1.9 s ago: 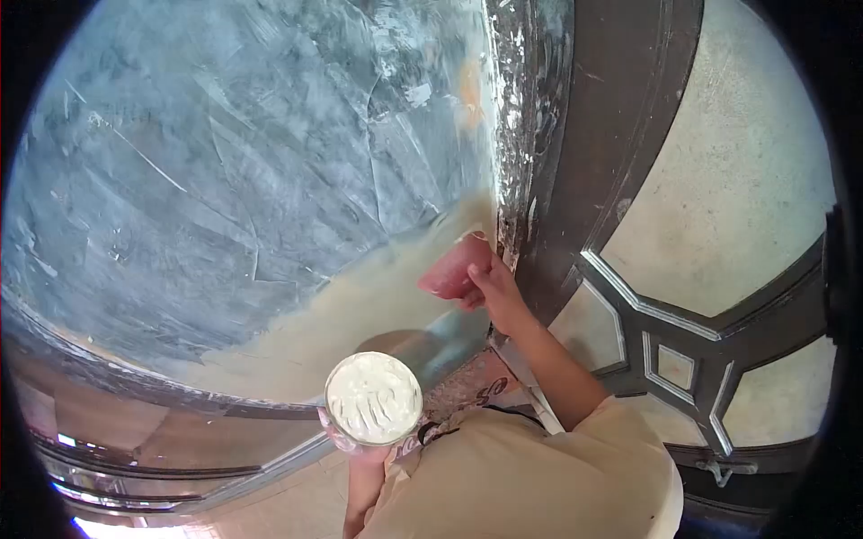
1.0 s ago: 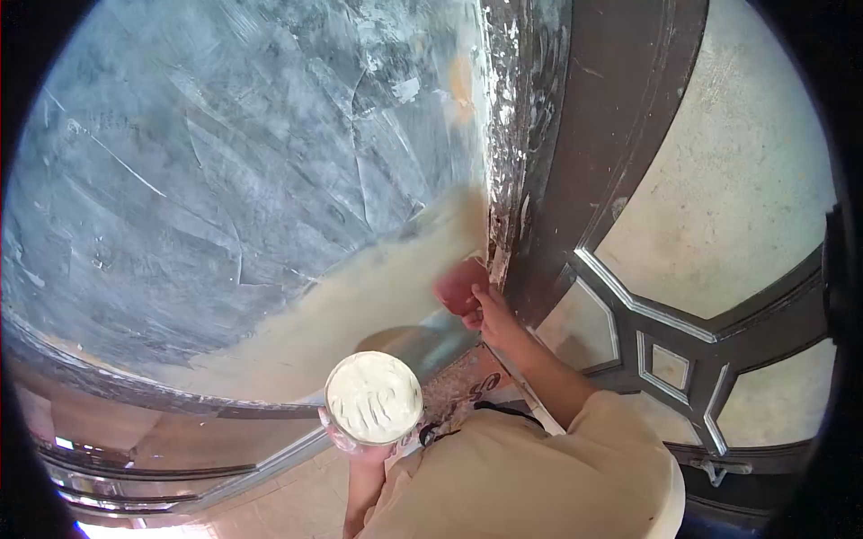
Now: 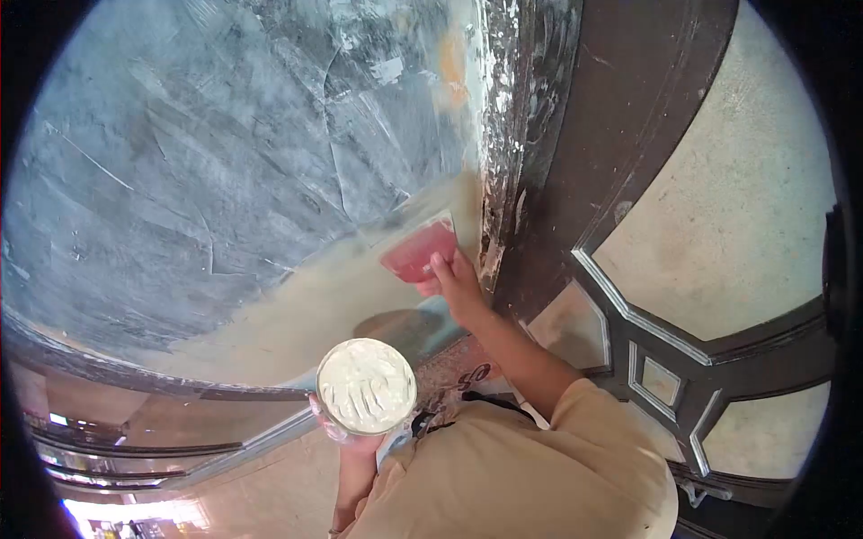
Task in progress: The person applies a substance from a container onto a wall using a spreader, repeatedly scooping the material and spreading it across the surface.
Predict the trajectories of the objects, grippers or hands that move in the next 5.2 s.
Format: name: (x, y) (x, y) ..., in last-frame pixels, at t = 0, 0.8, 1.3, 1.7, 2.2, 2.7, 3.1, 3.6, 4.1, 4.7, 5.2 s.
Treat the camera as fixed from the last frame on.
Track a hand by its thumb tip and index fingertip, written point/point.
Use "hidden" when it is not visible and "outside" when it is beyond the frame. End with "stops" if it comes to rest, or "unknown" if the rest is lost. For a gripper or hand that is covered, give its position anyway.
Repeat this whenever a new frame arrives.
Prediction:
round container of white putty: (367, 387) (345, 413) (321, 430) (306, 438) (291, 447) (283, 449) (274, 453) (269, 451) (260, 450) (256, 442) (252, 446)
red plastic spreader: (421, 249) (393, 276) (391, 354) (237, 308) (259, 337) (288, 375) (184, 386) (120, 347) (95, 366) (138, 394) (243, 458)
left hand: (309, 403)/(336, 363) (290, 430)/(319, 390) (271, 444)/(298, 408) (259, 450)/(279, 417) (247, 461)/(268, 426) (244, 466)/(262, 431) (237, 467)/(253, 433) (233, 462)/(253, 432) (225, 459)/(245, 430) (224, 451)/(243, 424) (224, 450)/(240, 427)
right hand: (433, 255)/(428, 248) (406, 279)/(403, 277) (405, 354)/(408, 347) (265, 313)/(256, 301) (270, 337)/(264, 329) (291, 380)/(290, 373) (189, 381)/(182, 372) (124, 355)/(126, 340) (94, 368)/(93, 355) (124, 389)/(126, 375) (232, 445)/(231, 433)

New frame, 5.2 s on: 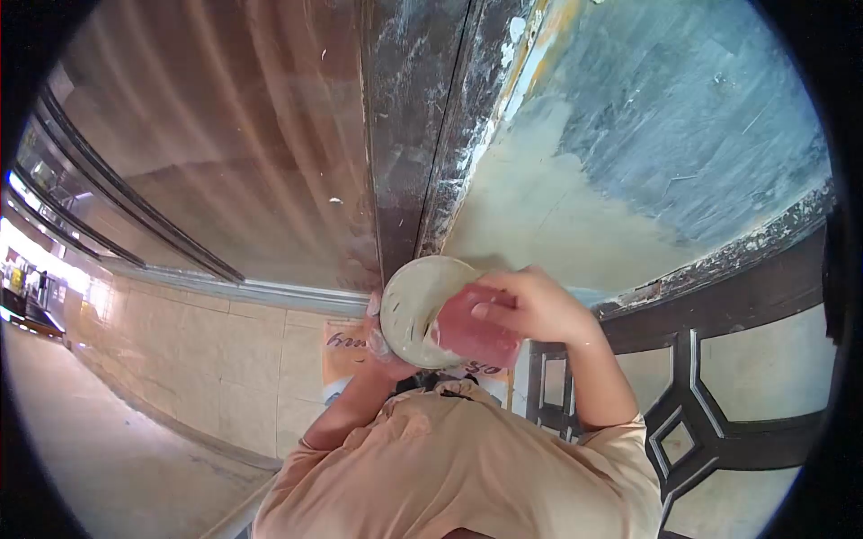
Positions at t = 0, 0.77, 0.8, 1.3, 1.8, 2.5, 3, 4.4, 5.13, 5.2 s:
round container of white putty: (431, 311) (451, 319) (449, 319) (448, 309) (446, 314) (427, 313) (425, 309) (441, 313) (463, 302) (457, 303)
red plastic spreader: (479, 325) (473, 294) (478, 295) (540, 295) (597, 175) (625, 92) (576, 151) (466, 288) (595, 239) (604, 218)
left hand: (371, 292)/(427, 280) (384, 298)/(436, 285) (384, 298)/(434, 284) (384, 293)/(441, 276) (383, 296)/(438, 279) (361, 299)/(417, 281) (359, 296)/(416, 274) (372, 295)/(426, 277) (392, 296)/(450, 270) (392, 303)/(442, 272)
right hand: (485, 301)/(482, 286) (480, 289)/(478, 264) (486, 284)/(485, 257) (558, 299)/(560, 288) (630, 186)/(626, 174) (657, 121)/(656, 105) (633, 148)/(628, 129) (481, 291)/(484, 275) (617, 248)/(614, 239) (629, 231)/(625, 222)

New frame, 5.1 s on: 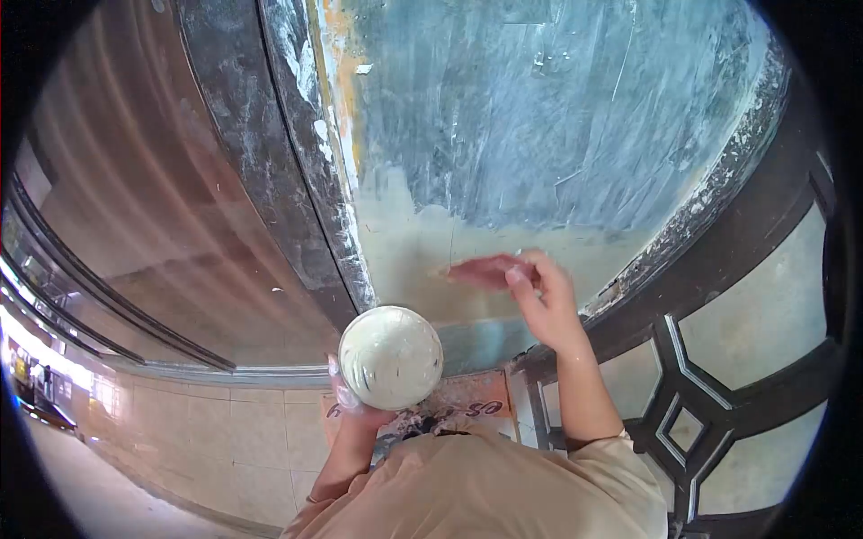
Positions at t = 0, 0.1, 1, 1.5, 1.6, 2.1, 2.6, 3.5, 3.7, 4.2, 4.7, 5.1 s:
round container of white putty: (391, 357) (393, 359) (372, 364) (372, 358) (374, 359) (367, 360) (365, 363) (360, 369) stops
red plastic spreader: (487, 272) (484, 250) (452, 220) (479, 161) (467, 183) (436, 248) (427, 260) (444, 237) (452, 256) (441, 316) (431, 298) (449, 226)
left hand: (328, 363)/(373, 331) (338, 369)/(370, 334) (331, 379)/(346, 345) (310, 358)/(359, 331) (312, 356)/(361, 331) (307, 357)/(353, 334) unknown
right hand: (511, 274)/(510, 265) (512, 255)/(511, 246) (487, 213)/(487, 202) (512, 174)/(511, 166) (522, 180)/(519, 172) (470, 239)/(472, 227) (449, 260)/(449, 251) (490, 229)/(494, 219) (474, 256)/(476, 251) (457, 301)/(451, 291) (459, 293)/(458, 281) (482, 228)/(484, 215)

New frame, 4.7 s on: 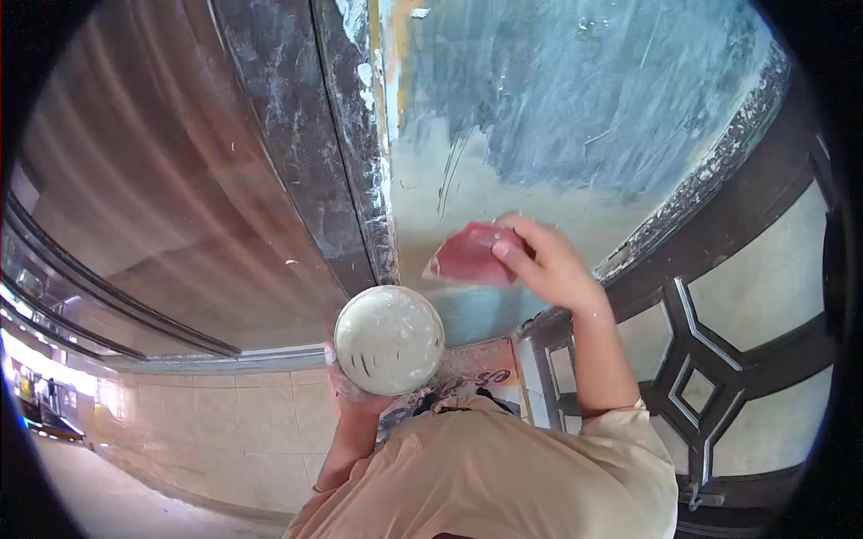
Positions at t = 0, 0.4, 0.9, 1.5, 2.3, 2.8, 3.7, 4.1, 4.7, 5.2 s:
round container of white putty: (383, 343) (386, 345) (386, 346) (383, 346) (414, 326) (480, 311) (531, 314) (496, 321) (449, 329) (436, 329)
red plastic spreader: (472, 256) (494, 179) (479, 197) (452, 214) (500, 291) (536, 293) (560, 283) (542, 254) (517, 242) (509, 238)
right hand: (502, 249)/(498, 237) (531, 181)/(529, 168) (518, 191)/(515, 181) (478, 209)/(477, 199) (518, 281)/(518, 265) (553, 283)/(548, 265) (584, 285)/(586, 274) (567, 252)/(562, 243) (542, 243)/(538, 236) (532, 237)/(527, 229)

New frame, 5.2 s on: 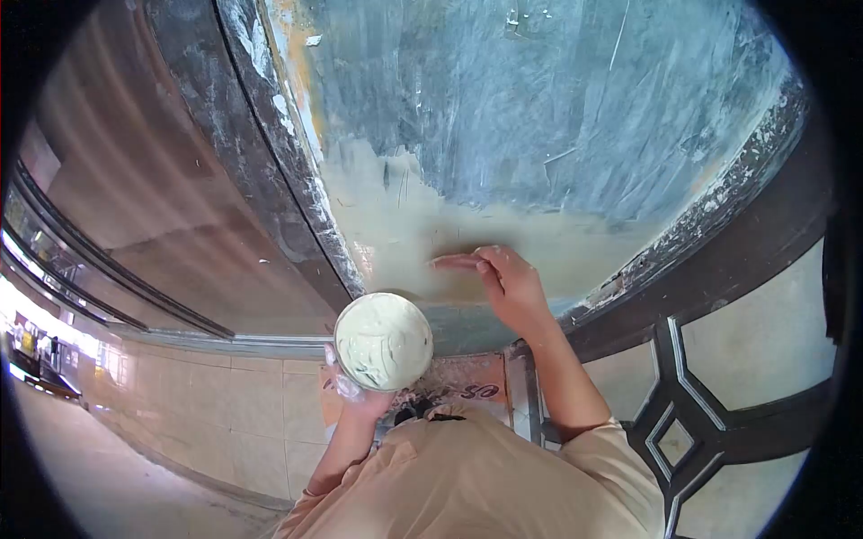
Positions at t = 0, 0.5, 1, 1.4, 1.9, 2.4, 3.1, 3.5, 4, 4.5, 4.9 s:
round container of white putty: (383, 342) (377, 344) (379, 347) (384, 350) (383, 353) (376, 357) (371, 359) (369, 360) (368, 359) (373, 351) (364, 354)
red plastic spreader: (458, 261) (463, 247) (504, 208) (518, 219) (504, 191) (495, 184) (442, 229) (429, 216) (427, 176) (446, 236) (457, 311)
left hand: (323, 347)/(367, 318) (322, 348)/(354, 317) (326, 351)/(358, 323) (326, 353)/(361, 326) (322, 357)/(361, 329) (315, 361)/(355, 331) (310, 365)/(348, 336) (306, 363)/(351, 331) (316, 361)/(354, 331) (314, 355)/(355, 326) (304, 361)/(346, 330)
right hand: (484, 262)/(480, 253) (488, 249)/(484, 238) (529, 222)/(529, 212) (543, 226)/(540, 221) (542, 205)/(534, 193) (536, 198)/(531, 185) (470, 229)/(467, 215) (461, 214)/(459, 200) (467, 178)/(465, 160) (478, 234)/(472, 222) (473, 305)/(472, 291)

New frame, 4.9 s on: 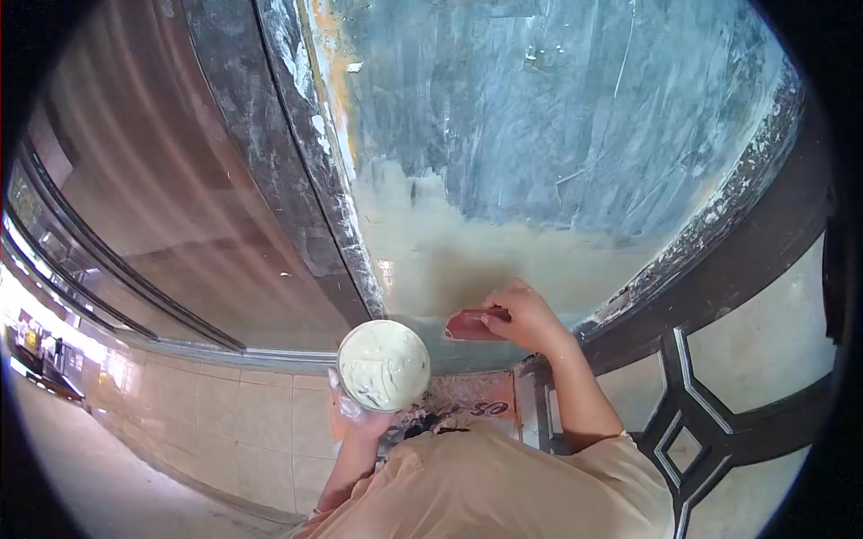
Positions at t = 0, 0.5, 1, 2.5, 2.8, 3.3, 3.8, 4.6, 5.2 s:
round container of white putty: (384, 365) (344, 361) (345, 366) (479, 364) (495, 357) (526, 344) (535, 344) (533, 354) (507, 358)
red plastic spreader: (475, 323) (423, 315) (407, 269) (589, 304) (561, 333) (607, 324) (600, 316) (596, 313) (582, 293)
left hand: (325, 372)/(366, 342) (290, 369)/(323, 339) (304, 371)/(329, 345) (425, 353)/(470, 336) (445, 347)/(485, 330) (474, 342)/(509, 317) (481, 349)/(518, 316) (483, 367)/(511, 332) (452, 369)/(488, 330)
right hand: (490, 317)/(488, 304) (447, 314)/(444, 298) (425, 282)/(429, 281) (594, 313)/(589, 313) (576, 341)/(569, 341) (621, 328)/(628, 313) (607, 327)/(616, 311) (607, 321)/(616, 310) (606, 291)/(608, 282)

